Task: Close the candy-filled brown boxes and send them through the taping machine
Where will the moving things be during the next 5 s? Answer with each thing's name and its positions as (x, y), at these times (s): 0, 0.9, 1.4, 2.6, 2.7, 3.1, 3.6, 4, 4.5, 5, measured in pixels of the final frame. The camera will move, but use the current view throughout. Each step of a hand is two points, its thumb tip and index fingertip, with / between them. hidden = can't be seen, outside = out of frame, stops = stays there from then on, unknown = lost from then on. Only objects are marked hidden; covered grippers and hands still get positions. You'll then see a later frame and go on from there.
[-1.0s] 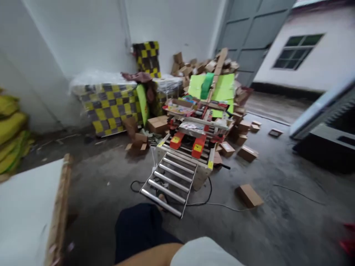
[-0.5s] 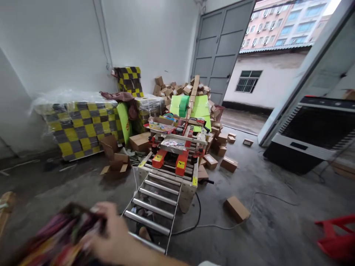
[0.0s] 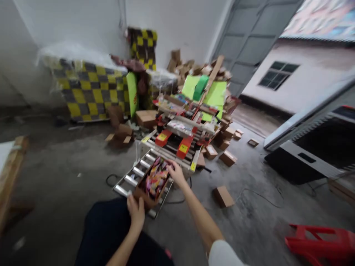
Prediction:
brown cardboard box of candy: (154, 183) (144, 187) (147, 189) (146, 184) (150, 178) (167, 152) (173, 144) hidden hidden hidden
left hand: (141, 195)/(134, 186) (129, 178)/(143, 173) (149, 167)/(152, 165) (146, 169)/(150, 167) (139, 175)/(141, 171) (120, 229)/(122, 215) (112, 223)/(104, 211) (97, 232)/(94, 240) outside outside
right hand: (168, 166)/(167, 160) (150, 171)/(153, 159) (147, 179)/(147, 182) (140, 211)/(147, 182) (144, 199)/(150, 175) (163, 149)/(168, 142) (133, 244)/(129, 227) (127, 248)/(125, 224) (132, 246)/(132, 226) (134, 240)/(134, 221)

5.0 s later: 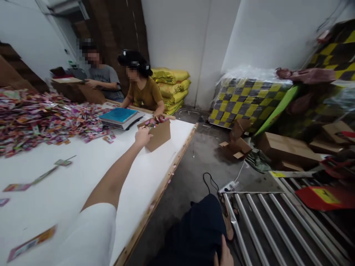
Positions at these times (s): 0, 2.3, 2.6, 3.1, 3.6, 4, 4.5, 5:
brown cardboard box of candy: (156, 134) outside outside outside outside outside (316, 248) (321, 251)
left hand: (152, 135)/(150, 133) (253, 224)/(256, 227) (268, 232)/(257, 211) (272, 234)/(260, 213) (275, 238)/(263, 215) outside/(319, 242) outside/(326, 258) (308, 262)/(313, 246)
right hand: (215, 248)/(219, 231) outside outside outside outside outside/(353, 265) (330, 265)/(318, 259) (328, 249)/(323, 240)

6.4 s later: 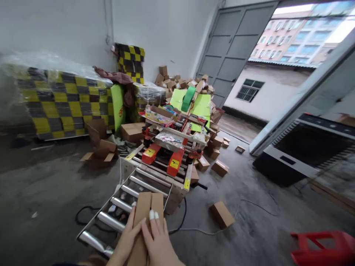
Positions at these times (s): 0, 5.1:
left hand: (144, 215)/(136, 205) outside
right hand: outside/(142, 224) outside

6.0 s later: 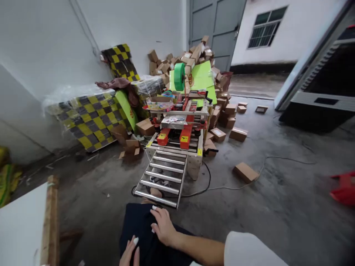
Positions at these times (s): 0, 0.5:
right hand: (154, 227)/(150, 211) (189, 208)/(187, 199)

